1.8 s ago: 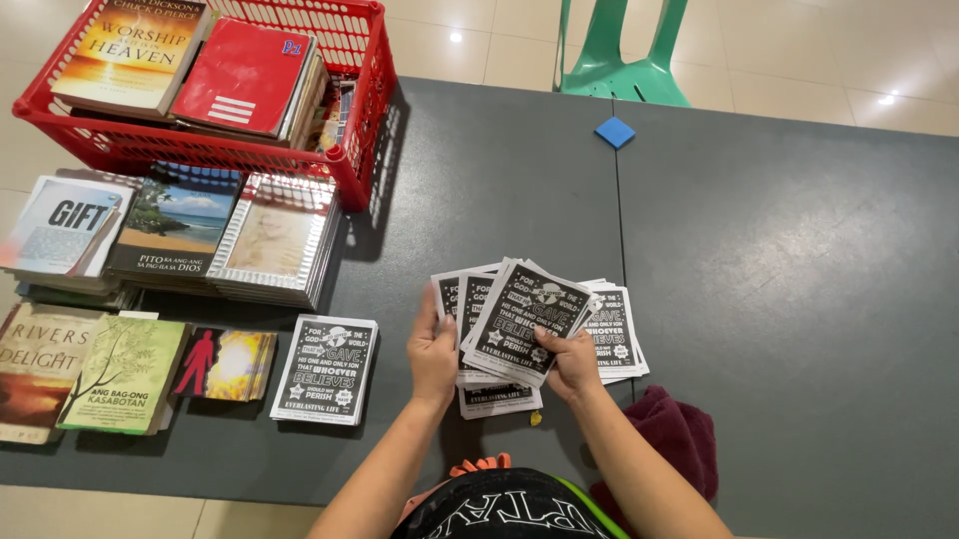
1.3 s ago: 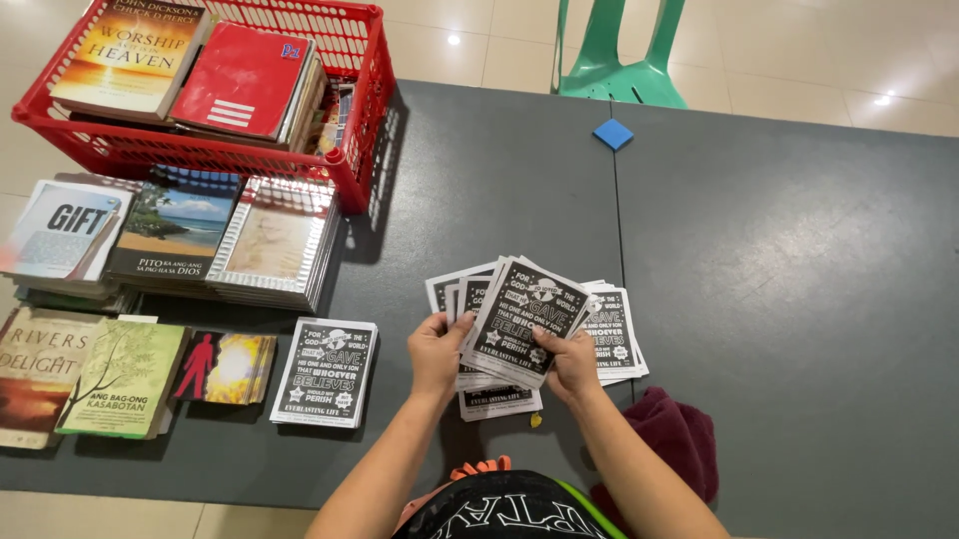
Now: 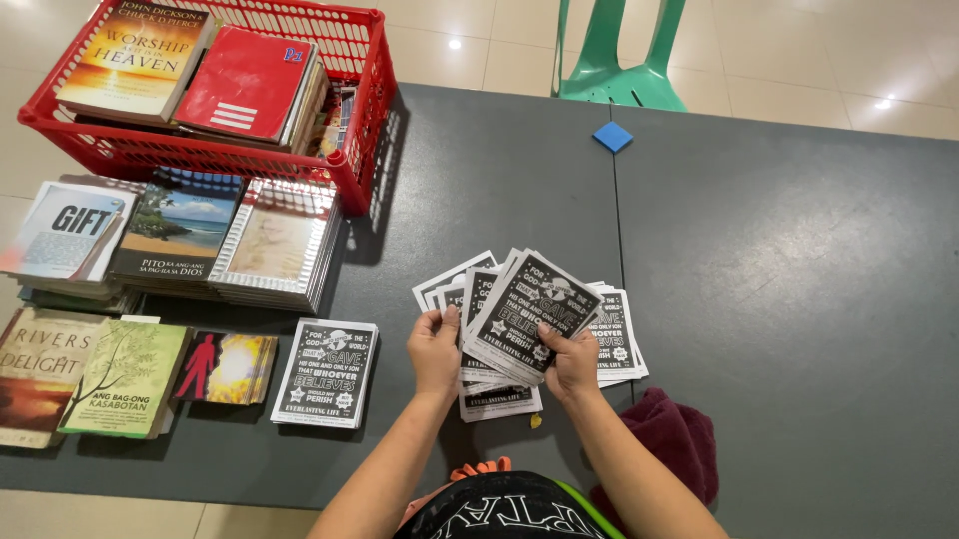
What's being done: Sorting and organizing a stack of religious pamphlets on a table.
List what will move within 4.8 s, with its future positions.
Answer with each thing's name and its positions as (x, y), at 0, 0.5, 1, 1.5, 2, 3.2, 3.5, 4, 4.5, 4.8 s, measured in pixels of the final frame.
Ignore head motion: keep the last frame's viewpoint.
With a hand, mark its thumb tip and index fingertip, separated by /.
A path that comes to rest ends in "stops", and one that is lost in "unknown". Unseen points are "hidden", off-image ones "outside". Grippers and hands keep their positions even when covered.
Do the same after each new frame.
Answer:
bunch of black-and-white pamphlets: (532, 317) (526, 320) (527, 320) (524, 327) (528, 321) (532, 318) (523, 307) (505, 338) (605, 325) (593, 330)
left hand: (453, 310)/(453, 311) (466, 312)/(465, 314) (448, 316)/(457, 303) (465, 315)/(464, 318) (448, 302)/(458, 301) (462, 305)/(440, 283) (487, 323)/(460, 262) (477, 351)/(460, 305) (591, 353)/(565, 303) (588, 356)/(550, 327)
right hand: (542, 324)/(546, 312) (536, 330)/(537, 319) (538, 330)/(542, 317) (532, 335)/(531, 324) (541, 330)/(541, 318) (542, 326)/(541, 314) (527, 323)/(549, 278) (526, 350)/(542, 313) (621, 315)/(631, 289) (608, 330)/(645, 310)

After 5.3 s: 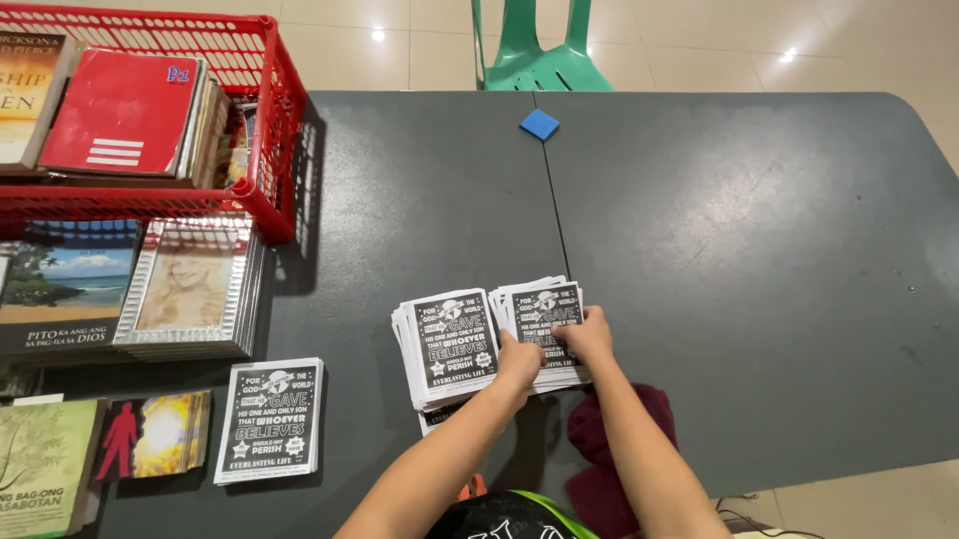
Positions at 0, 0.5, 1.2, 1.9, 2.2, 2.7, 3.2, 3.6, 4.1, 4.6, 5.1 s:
bunch of black-and-white pamphlets: (545, 329) (552, 332) (557, 343) (516, 316) (466, 347) (468, 351) (465, 351) (455, 342) (272, 411) (272, 424) (266, 426)
small stack of black-and-white pamphlets: (536, 332) (546, 343) (573, 365) hidden hidden hidden hidden hidden hidden hidden hidden
left hand: (539, 359)/(501, 331) (540, 360)/(504, 333) (545, 364)/(530, 341) (499, 343)/(416, 284) (438, 363)/(435, 329) (436, 335)/(432, 327) (436, 363)/(429, 335) (411, 354)/(396, 321) (238, 404)/(210, 374) (228, 417)/(209, 394) (221, 418)/(196, 389)
right hand: (559, 329)/(587, 309) (564, 336)/(573, 323) (571, 340)/(577, 330) (553, 335)/(550, 311) (492, 360)/(493, 331) (504, 326)/(489, 323) (482, 358)/(492, 327) (474, 340)/(479, 323) (302, 393)/(299, 372) (296, 414)/(305, 370) (290, 450)/(290, 431)

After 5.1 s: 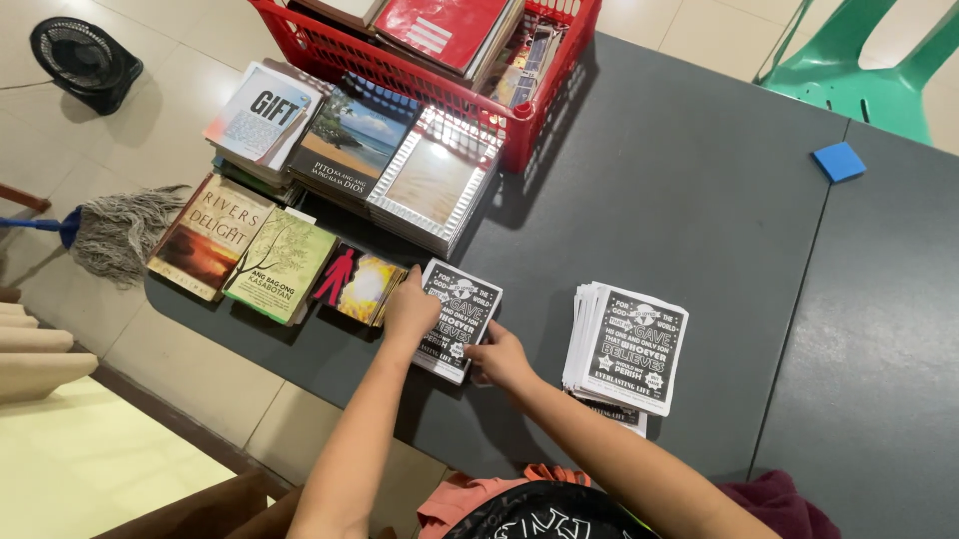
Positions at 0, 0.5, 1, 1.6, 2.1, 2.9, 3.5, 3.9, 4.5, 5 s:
bunch of black-and-white pamphlets: hidden hidden (639, 336) (665, 347) (683, 368) (689, 363) (683, 343) (672, 348) stops
left hand: (425, 296)/(415, 265) (429, 295)/(421, 277) (621, 390)/(616, 339) (613, 348)/(595, 302) (617, 335)/(597, 282) (642, 352)/(640, 343) (579, 305)/(571, 288) (607, 332)/(599, 329) (633, 342)/(604, 339) (613, 325)/(611, 316)
right hand: (465, 347)/(467, 332) (468, 346)/(472, 324) (657, 339)/(689, 325) (682, 354)/(681, 349) (705, 376)/(703, 371) (713, 371)/(724, 360) (709, 353)/(710, 348) (686, 362)/(686, 352) stops

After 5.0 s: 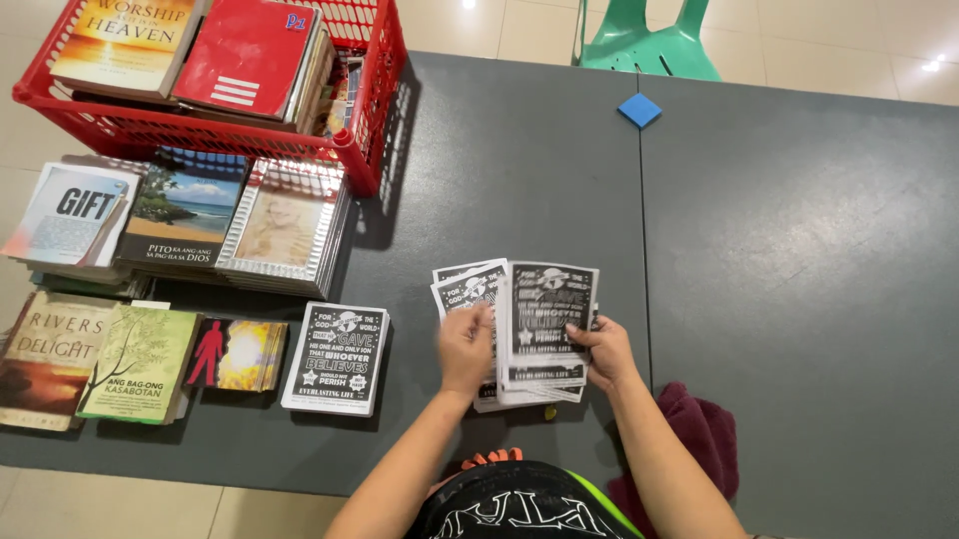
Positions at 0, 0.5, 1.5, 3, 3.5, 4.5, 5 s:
left hand: (490, 315)/(485, 307) (459, 312)/(453, 298) (463, 318)/(449, 307) (484, 316)/(463, 332) (493, 320)/(481, 320) (474, 327)/(444, 301) (462, 318)/(450, 319)

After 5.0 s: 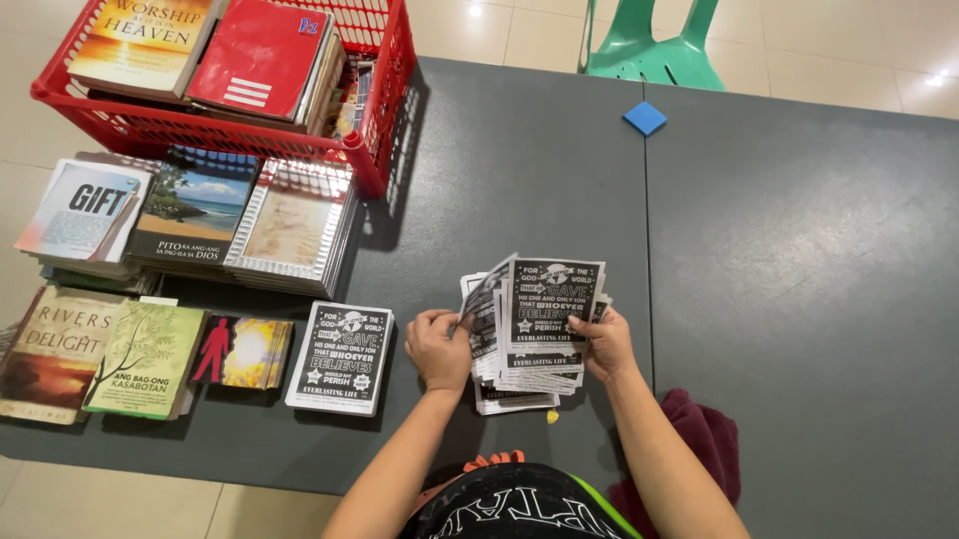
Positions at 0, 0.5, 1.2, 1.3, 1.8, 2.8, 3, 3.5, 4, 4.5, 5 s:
bunch of black-and-white pamphlets: (551, 317) (549, 317) (540, 304) (545, 289) (524, 327) (527, 312) (526, 311) (526, 314) (615, 323) (604, 324) (621, 323)
bunch of black-and-white pamphlets: hidden hidden hidden hidden hidden hidden hidden hidden (522, 320) (522, 320) (547, 322)
left hand: (470, 319)/(458, 320) (494, 326)/(474, 333) (523, 330)/(520, 309) (526, 319)/(522, 305) (502, 325)/(491, 291) (510, 304)/(494, 287) (514, 309)/(497, 286) (509, 325)/(495, 294) (491, 331)/(461, 294) (490, 344)/(474, 313) (494, 336)/(458, 303)
right hand: (571, 317)/(574, 306) (570, 316)/(573, 306) (557, 308)/(564, 292) (560, 303)/(576, 270) (540, 328)/(559, 281) (558, 298)/(564, 284) (548, 305)/(555, 284) (546, 333)/(553, 291) (634, 321)/(656, 294) (591, 317)/(601, 301) (567, 326)/(573, 318)

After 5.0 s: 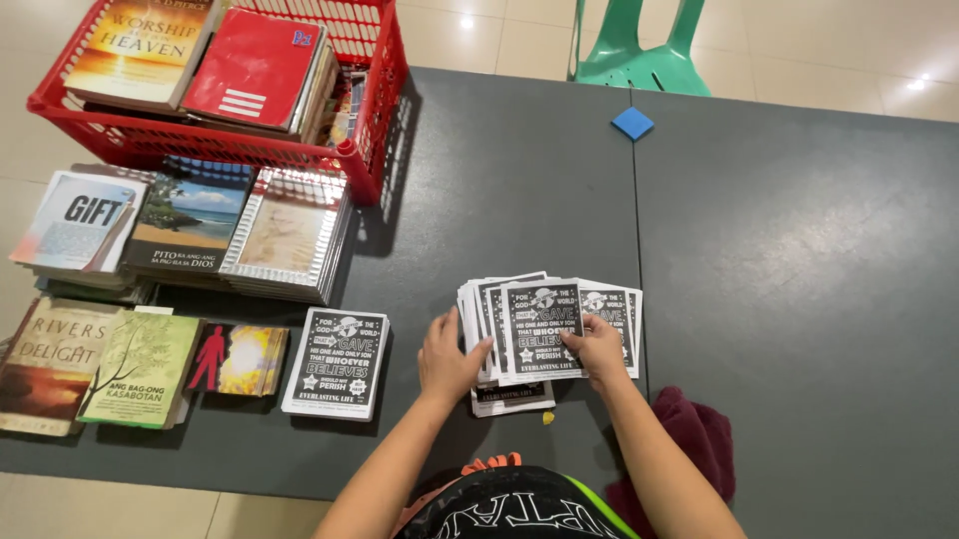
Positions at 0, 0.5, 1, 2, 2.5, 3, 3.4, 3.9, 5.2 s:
bunch of black-and-white pamphlets: (541, 328) (544, 329) (540, 329) (556, 320) (555, 320) (560, 317) (552, 321) stops
left hand: (489, 342)/(452, 309) (492, 322)/(494, 314) (485, 315)/(490, 322) (491, 326)/(489, 327) (455, 317)/(448, 312) (467, 326)/(451, 312) (494, 327)/(489, 319) (498, 332)/(495, 321) (485, 325)/(492, 305)

